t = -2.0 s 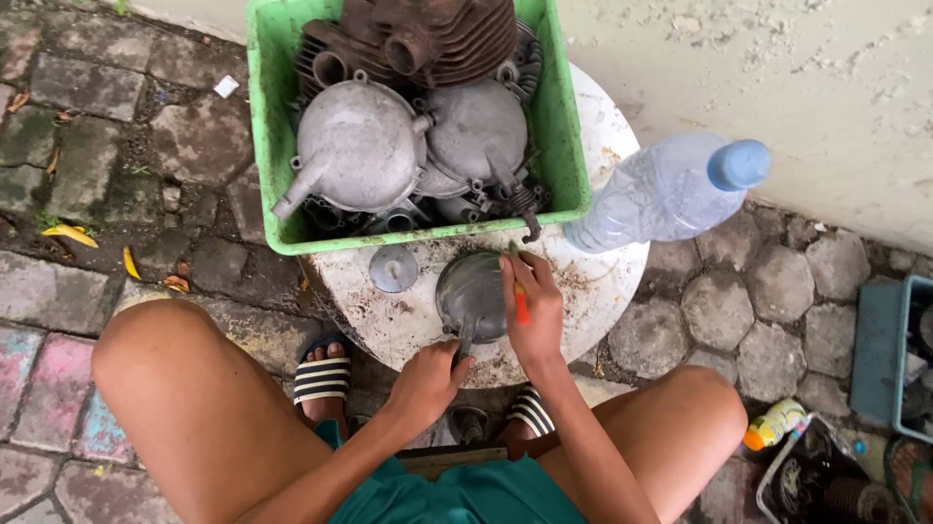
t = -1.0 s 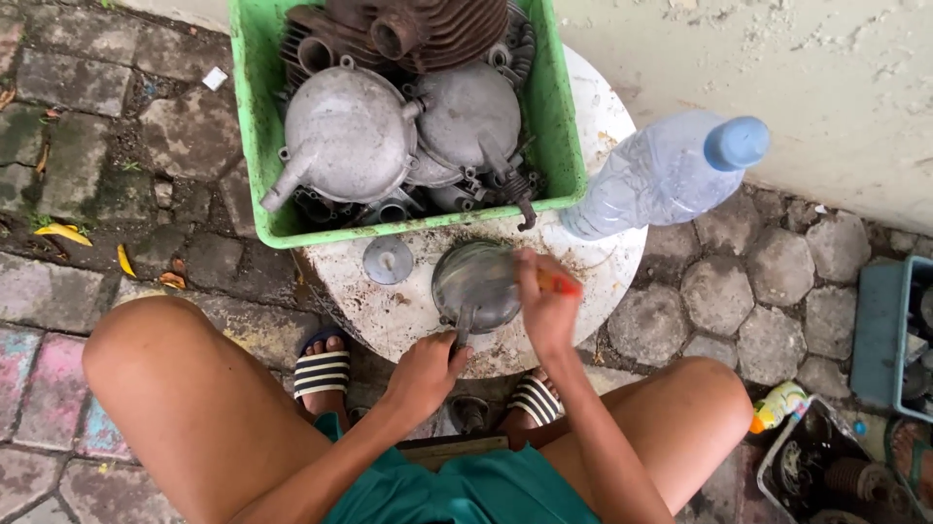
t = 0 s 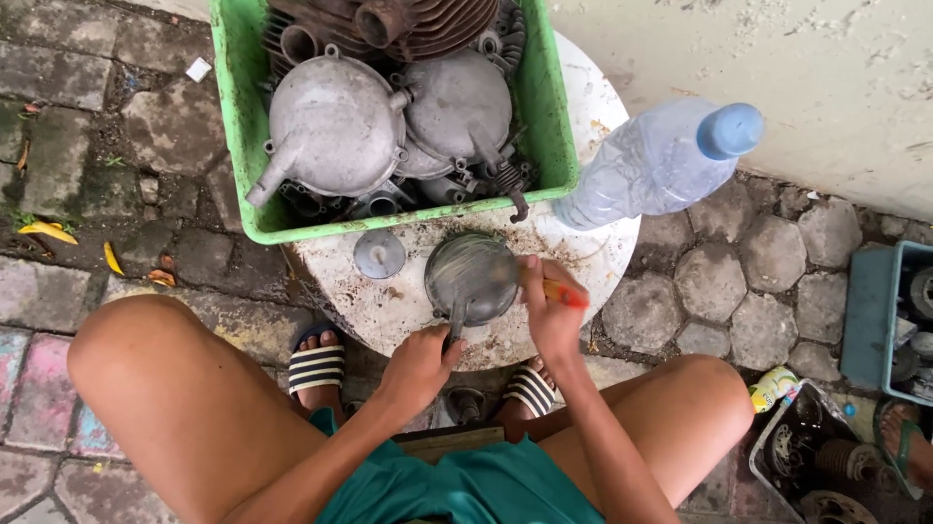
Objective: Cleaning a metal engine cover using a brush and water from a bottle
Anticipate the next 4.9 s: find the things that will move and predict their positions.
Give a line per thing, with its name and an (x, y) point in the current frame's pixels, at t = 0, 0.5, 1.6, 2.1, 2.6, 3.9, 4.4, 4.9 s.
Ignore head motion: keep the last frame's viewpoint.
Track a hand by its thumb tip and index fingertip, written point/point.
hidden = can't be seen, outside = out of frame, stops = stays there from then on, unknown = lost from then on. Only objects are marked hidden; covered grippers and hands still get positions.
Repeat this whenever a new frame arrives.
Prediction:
paintbrush with orange-tipped handle: (548, 287) (552, 303) (527, 315) (508, 317) (526, 298) (547, 372) (550, 354) (542, 343)
left hand: (464, 344)/(450, 333) (462, 341)/(451, 332) (459, 343)/(449, 332) (460, 345)/(450, 333) (462, 343)/(450, 332) (477, 341)/(471, 367) stops
right hand: (520, 272)/(511, 276) (526, 277)/(515, 279) (506, 287)/(493, 300) (485, 291)/(480, 311) (487, 282)/(483, 299) (520, 328)/(502, 330) (536, 324)/(515, 325) (533, 316)/(511, 325)

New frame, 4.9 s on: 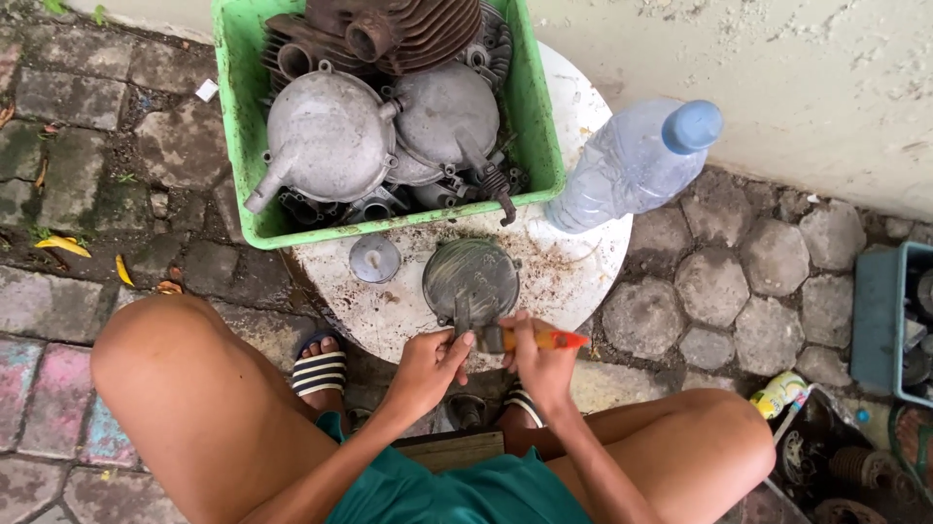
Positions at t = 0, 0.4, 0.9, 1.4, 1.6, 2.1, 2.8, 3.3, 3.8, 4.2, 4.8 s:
paintbrush with orange-tipped handle: (531, 339) (536, 338) (551, 315) (531, 308) (535, 307) (550, 290) (543, 264) (533, 262) (539, 289) (531, 335) (518, 311)
left hand: (468, 336)/(467, 368) (467, 333)/(466, 366) (460, 338)/(458, 368) (438, 343)/(438, 349) stops
right hand: (521, 312)/(501, 322) (521, 313)/(505, 320) (549, 295)/(527, 301) (527, 288)/(509, 293) (537, 282)/(515, 288) (553, 266)/(532, 271) (537, 244)/(524, 247) (524, 239)/(513, 241) (526, 265)/(511, 273) (523, 307)/(508, 309) (499, 300)/(494, 292)

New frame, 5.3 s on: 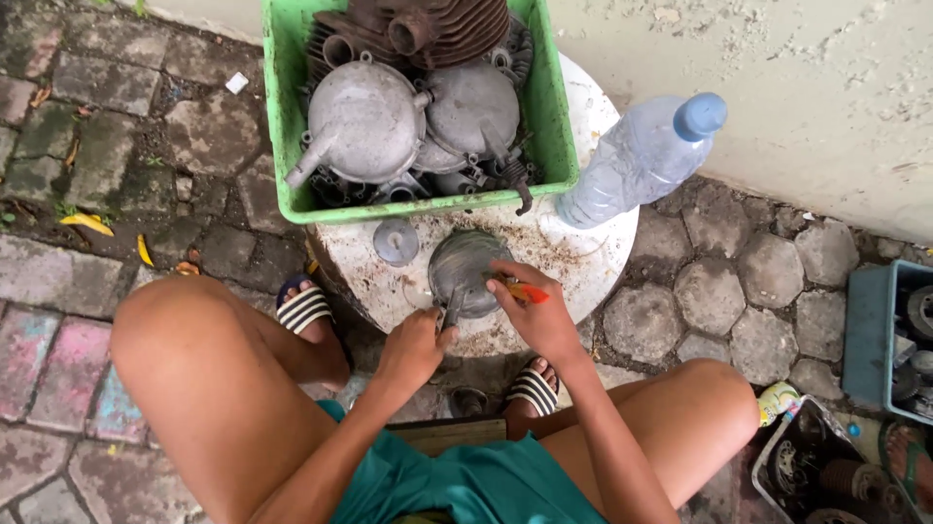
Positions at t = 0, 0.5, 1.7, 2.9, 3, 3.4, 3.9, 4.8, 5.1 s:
paintbrush with orange-tipped handle: (516, 288) (502, 292) (525, 246) (498, 240) (499, 239) (512, 240) stops
left hand: (456, 330)/(440, 321) (465, 328)/(437, 321) (464, 326)/(440, 342) (442, 290)/(455, 312) (439, 291)/(451, 300) (448, 289)/(435, 283) (461, 299)/(462, 297) stops
right hand: (490, 282)/(489, 267) (484, 294)/(479, 282) (498, 239)/(497, 230) (475, 234)/(473, 221) (473, 231)/(471, 220) (484, 230)/(477, 221) (482, 236)/(475, 236) (488, 235)/(478, 237) (489, 234)/(481, 233)

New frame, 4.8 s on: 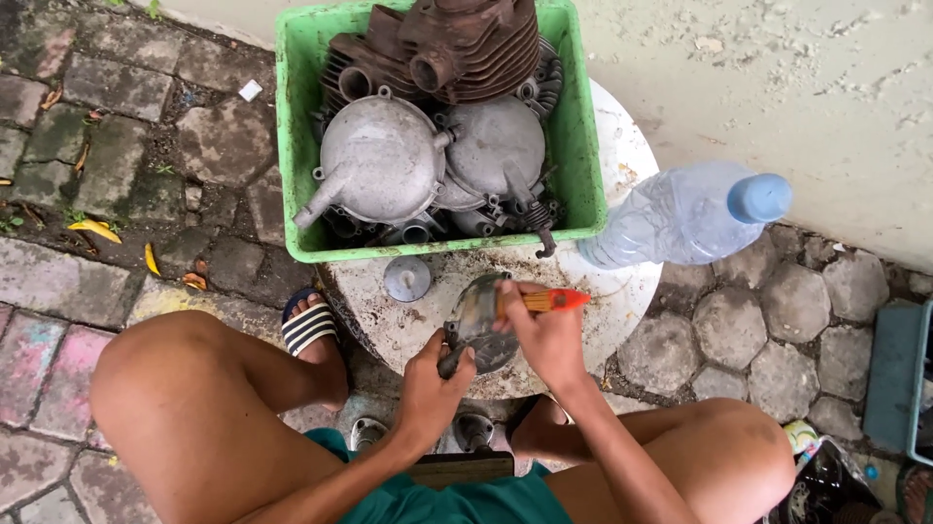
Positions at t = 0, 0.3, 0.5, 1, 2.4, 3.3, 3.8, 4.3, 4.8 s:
paintbrush with orange-tipped handle: (531, 301) (528, 301) (535, 295) (541, 300) (527, 343) (528, 322) (529, 316) (545, 296) (564, 292)
left hand: (470, 356)/(471, 354) (474, 356)/(473, 354) (477, 357)/(474, 356) (476, 354)/(471, 364) (483, 348)/(471, 317) (485, 350)/(470, 323) (472, 336)/(463, 323) (470, 340)/(459, 324) (473, 345)/(462, 328)
right hand: (503, 291)/(493, 290) (505, 292)/(496, 287) (516, 283)/(505, 283) (518, 282)/(512, 270) (489, 324)/(477, 320) (496, 310)/(484, 307) (507, 299)/(496, 296) (527, 277)/(516, 273) (541, 271)/(529, 270)

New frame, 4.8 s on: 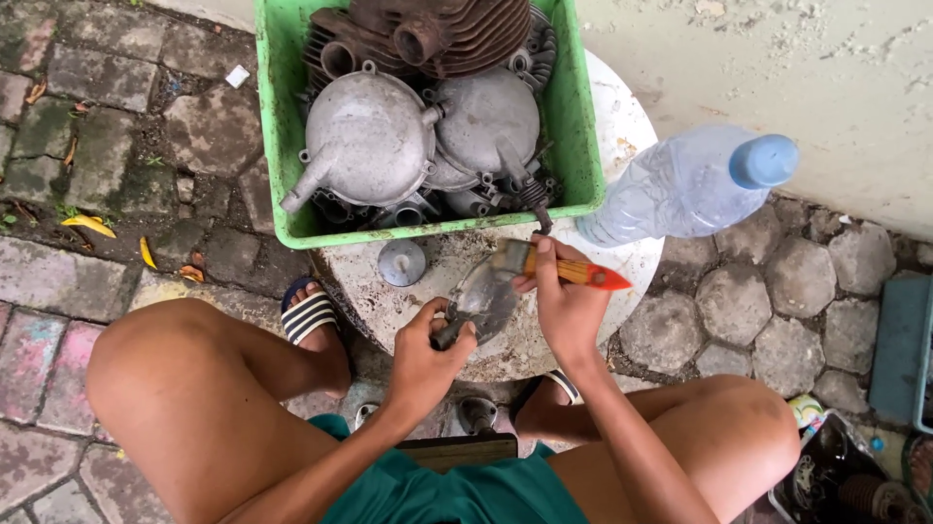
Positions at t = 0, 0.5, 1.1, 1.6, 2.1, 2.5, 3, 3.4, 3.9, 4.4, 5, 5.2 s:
round dark metal engine cover: (484, 298) (472, 297) (464, 298) (468, 300) (466, 300) (469, 299) (469, 303) (465, 314) stops
paintbrush with orange-tipped handle: (563, 269) (537, 295) (515, 309) (524, 299) (532, 319) (541, 305) (542, 326) (555, 307) (559, 308) (552, 310) (551, 329) (538, 343)
left hand: (471, 326)/(460, 309) (452, 314)/(440, 307) (442, 311)/(434, 307) (444, 310)/(436, 308) (440, 309)/(434, 308) (446, 314)/(437, 312) (440, 321)/(433, 320) (434, 334)/(437, 346) (430, 341)/(431, 366) stops
right hand: (539, 248)/(527, 248) (499, 270)/(492, 263) (493, 291)/(485, 291) (497, 284)/(495, 288) (490, 314)/(493, 330) (510, 298)/(511, 319) (519, 310)/(510, 315) (542, 295)/(531, 293) (539, 297)/(531, 291) (535, 302)/(525, 315) (535, 321)/(531, 355) (521, 338)/(512, 364)

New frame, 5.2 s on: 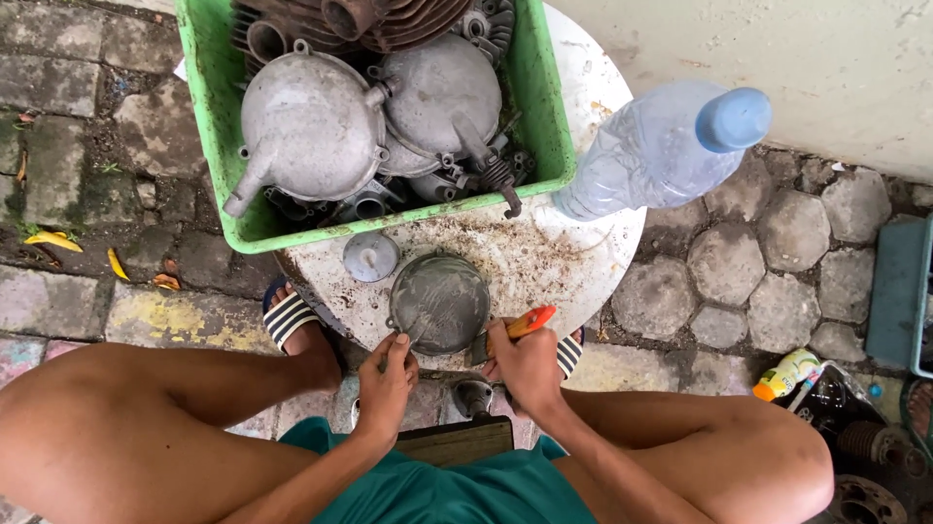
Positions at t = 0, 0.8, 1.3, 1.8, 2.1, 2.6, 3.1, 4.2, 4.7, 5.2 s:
round dark metal engine cover: (439, 303) (438, 302) (439, 301) (482, 307) (483, 314) (474, 315) (453, 312) (455, 292) (449, 298) (447, 301)
paintbrush with orange-tipped handle: (515, 327) (507, 321) (491, 322) (619, 286) (621, 294) (581, 290) (477, 338) (459, 323) (473, 298) (463, 299)
left hand: (405, 335)/(408, 360) (407, 338)/(408, 366) (417, 340)/(408, 329) (469, 357)/(460, 332) (463, 369)/(471, 347) (444, 369)/(451, 348) (412, 363)/(427, 338) (420, 355)/(417, 350) (410, 356)/(422, 360) (429, 352)/(417, 352)
right hand: (497, 324)/(490, 351) (480, 296)/(473, 279) (464, 295)/(459, 282) (601, 260)/(577, 256) (599, 271)/(577, 263) (558, 277)/(543, 268) (469, 321)/(449, 293) (428, 321)/(420, 302) (442, 298)/(437, 289) (437, 304)/(427, 304)

